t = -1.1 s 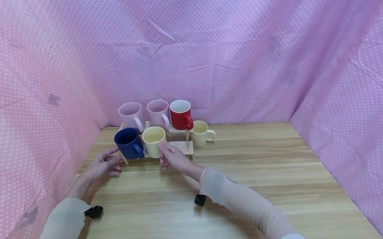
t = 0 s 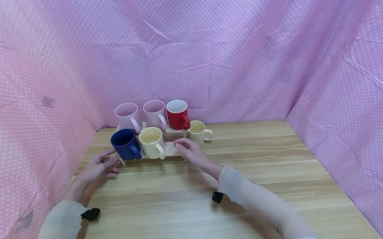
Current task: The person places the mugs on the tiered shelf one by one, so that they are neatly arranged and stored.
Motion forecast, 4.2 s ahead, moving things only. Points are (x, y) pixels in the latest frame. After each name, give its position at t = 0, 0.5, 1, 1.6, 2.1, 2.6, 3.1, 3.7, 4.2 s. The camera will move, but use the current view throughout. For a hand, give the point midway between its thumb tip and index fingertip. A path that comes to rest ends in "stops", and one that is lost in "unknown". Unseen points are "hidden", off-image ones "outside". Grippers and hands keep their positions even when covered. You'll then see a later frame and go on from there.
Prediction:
pale yellow mug: (196, 133) (196, 133) (196, 134) (200, 138) (202, 140) (201, 143) (191, 141) (176, 141) (176, 140)
right hand: (172, 145) (207, 129) (207, 131) (206, 147) (207, 150) (207, 153) (201, 154) (184, 151) (183, 150)

